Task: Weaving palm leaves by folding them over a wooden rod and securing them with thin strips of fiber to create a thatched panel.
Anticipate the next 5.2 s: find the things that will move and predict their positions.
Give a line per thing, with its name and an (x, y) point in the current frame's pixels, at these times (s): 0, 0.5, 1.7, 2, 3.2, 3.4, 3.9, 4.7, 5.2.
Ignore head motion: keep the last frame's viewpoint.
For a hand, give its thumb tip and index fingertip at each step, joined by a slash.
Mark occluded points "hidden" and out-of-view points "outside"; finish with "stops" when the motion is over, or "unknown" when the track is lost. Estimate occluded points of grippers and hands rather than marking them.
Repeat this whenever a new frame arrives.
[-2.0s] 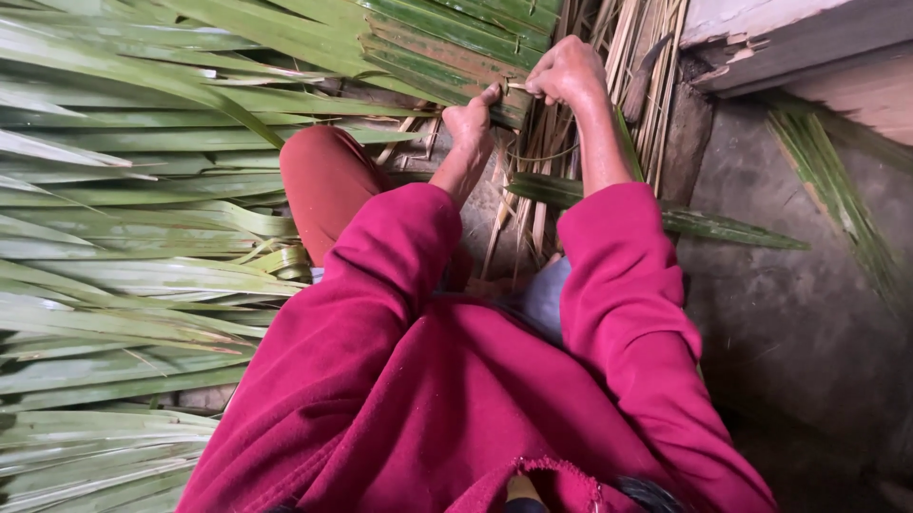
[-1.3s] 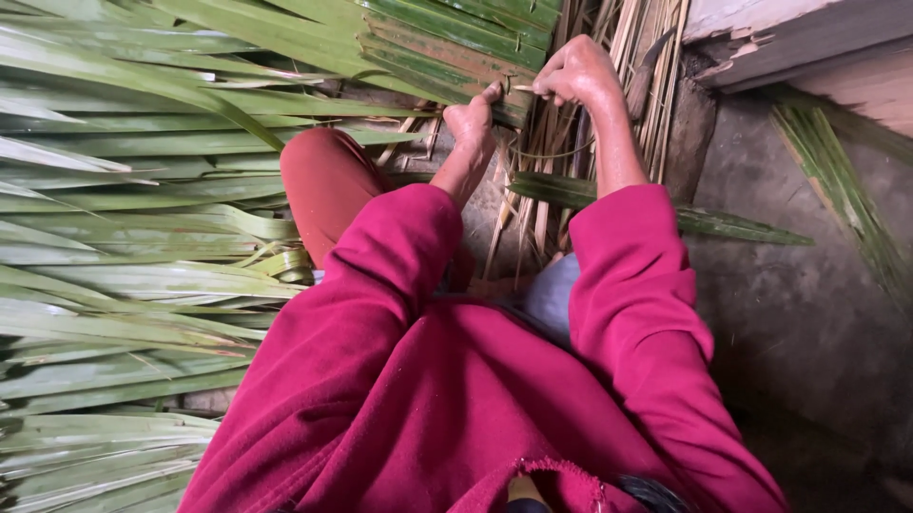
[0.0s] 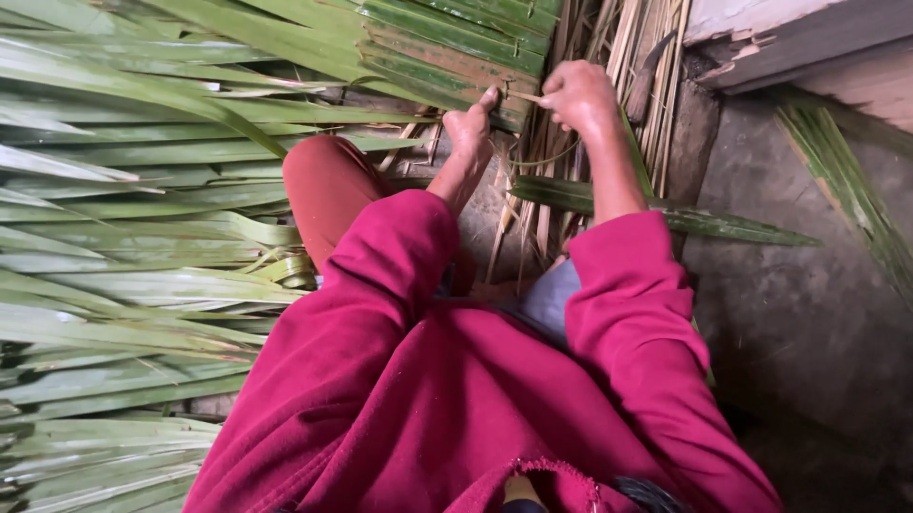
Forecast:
thin fiber strip: (542, 103) (512, 81) (498, 76) (477, 45) (410, 90) (410, 92) (518, 193) (528, 174) (535, 192)
green palm thatch panel: (432, 47) (436, 46) (437, 41) (437, 42) (437, 26) (437, 27) (447, 28) (442, 37) (444, 40)
left hand: (491, 90)/(492, 104) (496, 96)/(496, 110) (510, 132)/(502, 125) (511, 128)/(484, 140) (499, 113)/(491, 117) (497, 112)/(490, 115) (506, 124)/(496, 109) (525, 94)/(513, 110) (526, 96)/(517, 109)
right hand: (547, 102)/(549, 94) (506, 77)/(507, 62) (481, 64)/(480, 58) (489, 52)/(492, 51) (458, 69)/(459, 79) (460, 72)/(463, 86) (510, 124)/(510, 117) (686, 128)/(705, 103) (571, 168)/(567, 162)

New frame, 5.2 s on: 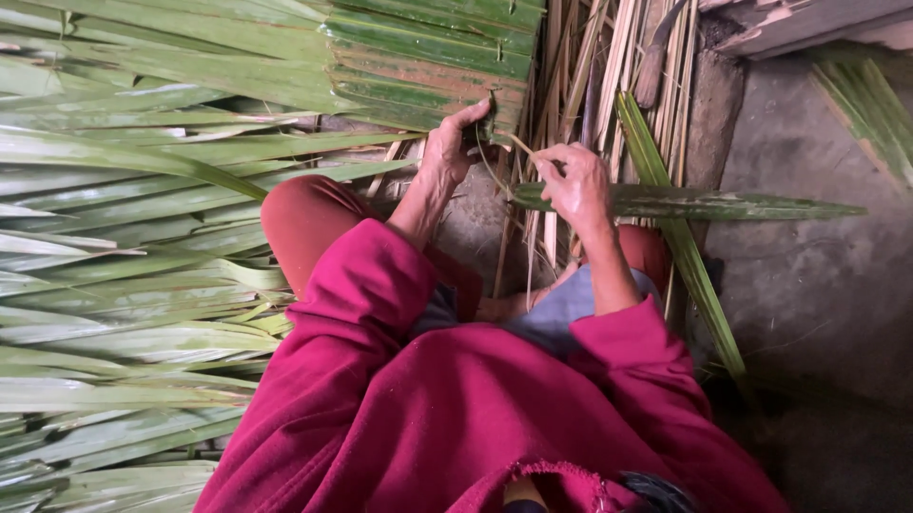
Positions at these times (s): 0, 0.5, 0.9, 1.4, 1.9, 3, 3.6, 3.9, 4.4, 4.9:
thin fiber strip: (514, 191) (508, 186) (510, 186) (514, 152) (518, 160) (503, 133) (483, 46) (495, 42) (487, 19) (468, 9)
right hand: (539, 164)/(535, 159) (533, 166)/(532, 159) (532, 162)/(529, 155) (522, 152)/(530, 149) (523, 166)/(526, 171) (488, 77)/(505, 94) (495, 81)/(483, 72) (493, 67)/(499, 65) (486, 38)/(488, 42) (474, 14)/(474, 22)

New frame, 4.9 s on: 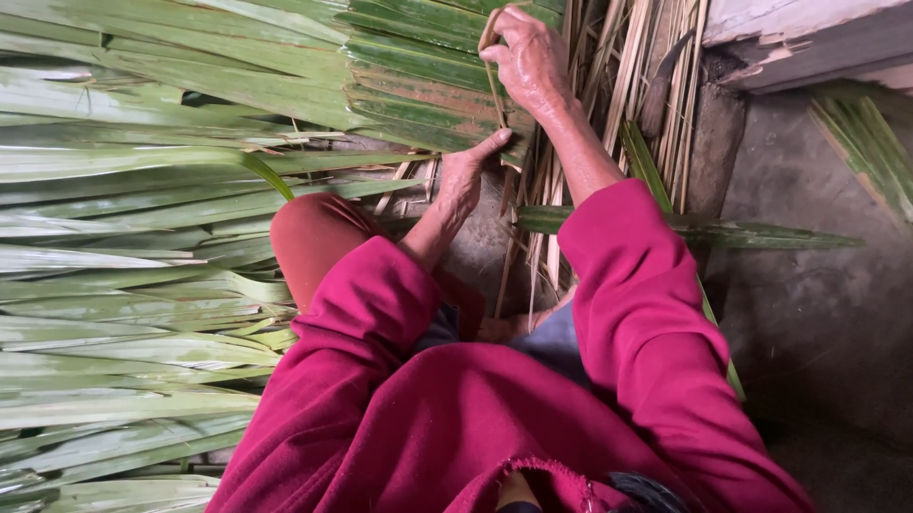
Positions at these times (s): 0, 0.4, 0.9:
thin fiber strip: (486, 40) (448, 79) (482, 83)
left hand: (504, 135)/(506, 137) (503, 133)/(502, 134) (501, 137)/(487, 124)
right hand: (493, 45)/(492, 52) (451, 40)/(460, 63) (494, 108)/(496, 113)

